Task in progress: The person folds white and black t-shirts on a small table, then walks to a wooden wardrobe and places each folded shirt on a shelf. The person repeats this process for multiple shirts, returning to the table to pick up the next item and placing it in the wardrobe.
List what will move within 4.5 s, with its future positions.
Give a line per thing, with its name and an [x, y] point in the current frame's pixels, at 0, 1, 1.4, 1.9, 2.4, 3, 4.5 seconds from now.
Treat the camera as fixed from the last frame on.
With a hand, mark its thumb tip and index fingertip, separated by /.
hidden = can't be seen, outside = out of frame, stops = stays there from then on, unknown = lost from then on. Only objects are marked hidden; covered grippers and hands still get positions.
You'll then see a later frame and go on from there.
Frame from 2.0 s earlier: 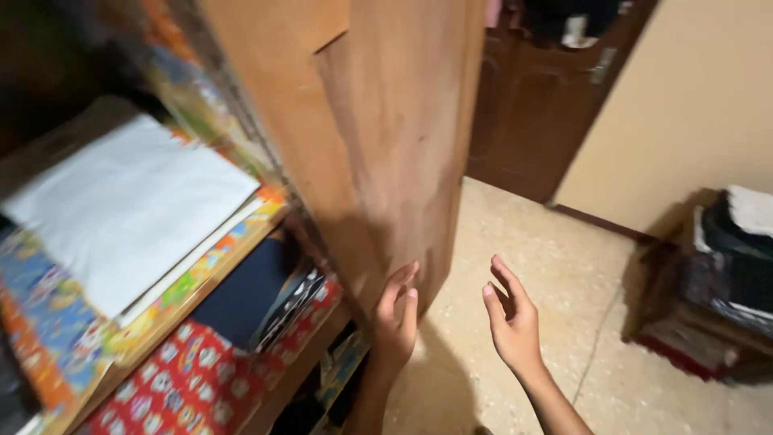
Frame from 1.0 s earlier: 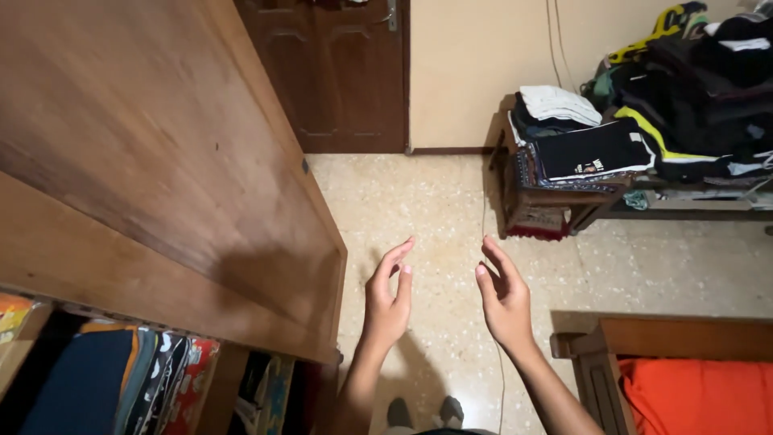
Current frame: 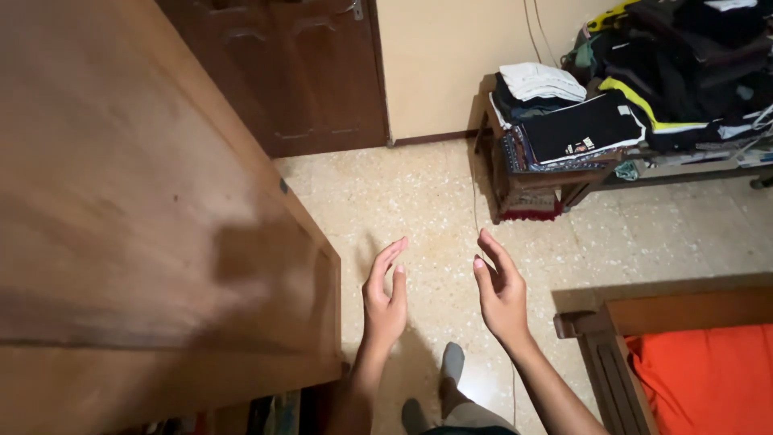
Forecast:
left hand: [401, 267]/[402, 241] [390, 124]/[388, 101] [378, 69]/[376, 46] [396, 19]/outside outside outside outside
right hand: [478, 262]/[483, 236] [459, 122]/[463, 100] [446, 74]/[453, 55] [461, 21]/[468, 3] outside outside [554, 34]/[577, 31]

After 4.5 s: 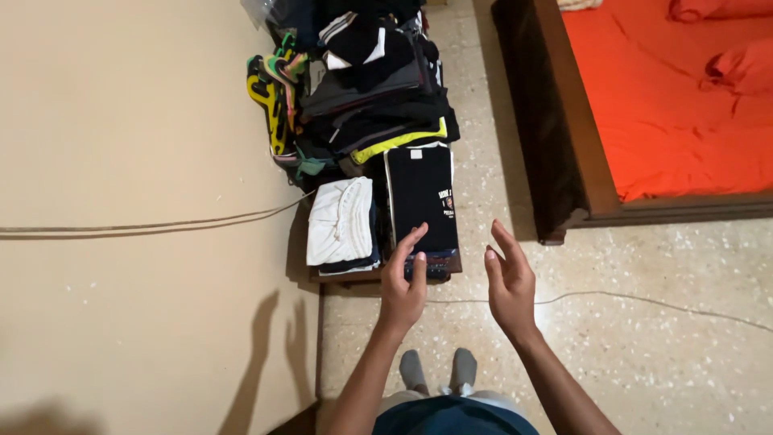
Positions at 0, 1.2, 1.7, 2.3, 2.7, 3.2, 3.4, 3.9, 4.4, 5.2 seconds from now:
left hand: [419, 254]/[425, 227] [408, 253]/[414, 239] [417, 248]/[420, 235] [408, 250]/[403, 235] [403, 250]/[392, 241] [395, 241]/[394, 243] [403, 229]/[403, 233] [419, 237]/[415, 240] [419, 230]/[408, 217] [420, 219]/[413, 201]
right hand: [490, 254]/[496, 226] [447, 246]/[448, 230] [432, 243]/[434, 231] [441, 247]/[447, 234] [450, 246]/[456, 241] [448, 230]/[444, 234] [440, 219]/[434, 227] [433, 233]/[435, 225] [427, 228]/[428, 208] [430, 220]/[430, 204]

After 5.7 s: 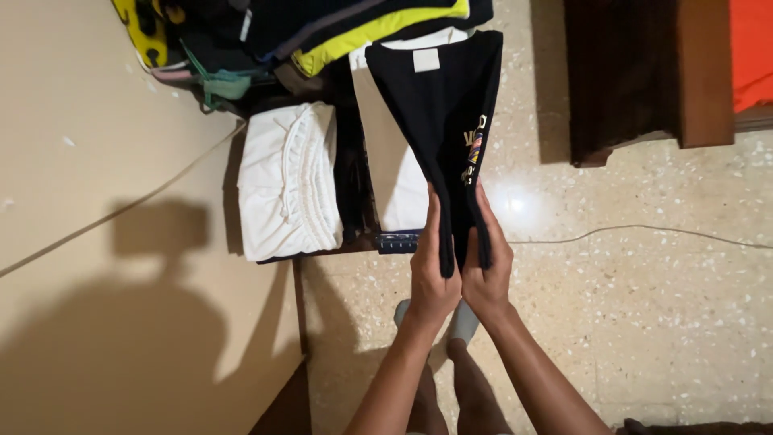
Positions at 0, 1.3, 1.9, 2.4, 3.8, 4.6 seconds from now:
right hand: [477, 226]/[479, 190] outside unknown

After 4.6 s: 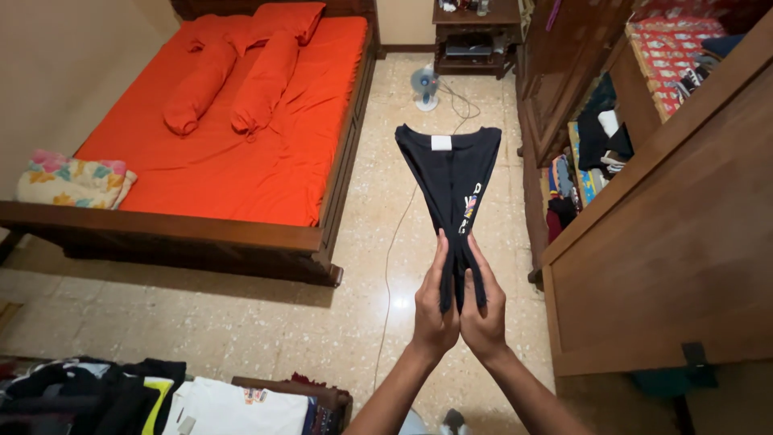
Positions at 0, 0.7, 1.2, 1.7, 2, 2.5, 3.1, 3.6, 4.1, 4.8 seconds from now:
left hand: [458, 280]/[442, 241] [434, 184]/[426, 149] [445, 123]/[441, 86] [452, 72]/[447, 41] [442, 42]/[439, 14] [441, 5]/outside outside outside outside outside
right hand: [468, 271]/[469, 239] [448, 179]/[449, 155] [461, 121]/[461, 99] [465, 71]/[463, 51] [455, 43]/[455, 24] [449, 7]/outside outside outside outside outside

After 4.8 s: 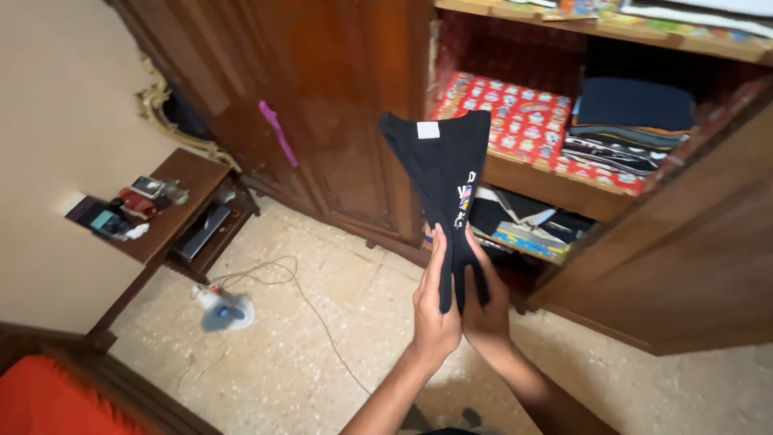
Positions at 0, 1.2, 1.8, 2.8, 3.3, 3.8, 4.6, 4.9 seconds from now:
left hand: [456, 276]/[439, 237] [568, 284]/[573, 241] [610, 279]/[616, 230] [694, 159]/[700, 94] [743, 44]/outside outside outside outside
right hand: [470, 266]/[467, 233] [585, 285]/[598, 252] [635, 277]/[649, 238] [766, 138]/outside outside outside outside outside

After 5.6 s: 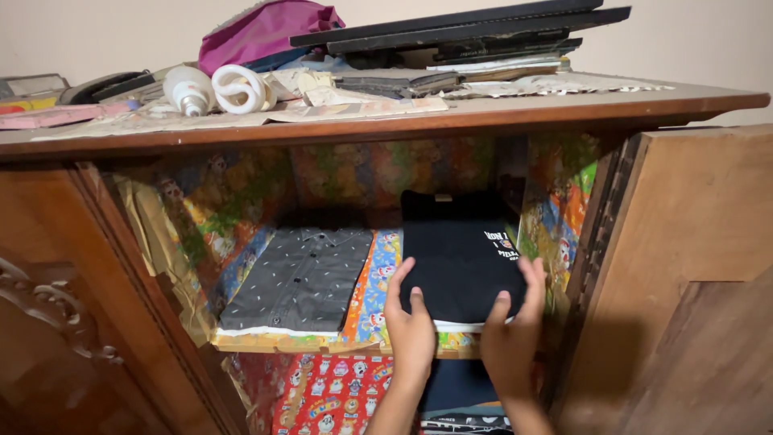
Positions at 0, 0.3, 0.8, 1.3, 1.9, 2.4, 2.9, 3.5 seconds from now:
left hand: [416, 289]/[414, 261] [444, 284]/[450, 263] [438, 261]/[417, 240] [445, 279]/[439, 248] [431, 284]/[417, 254] [419, 339]/[406, 305] outside/[429, 417] outside
right hand: [508, 296]/[520, 264] [476, 289]/[466, 268] [478, 259]/[494, 246] [471, 269]/[486, 252] [485, 275]/[498, 255] [508, 326]/[505, 292] outside/[508, 398] outside

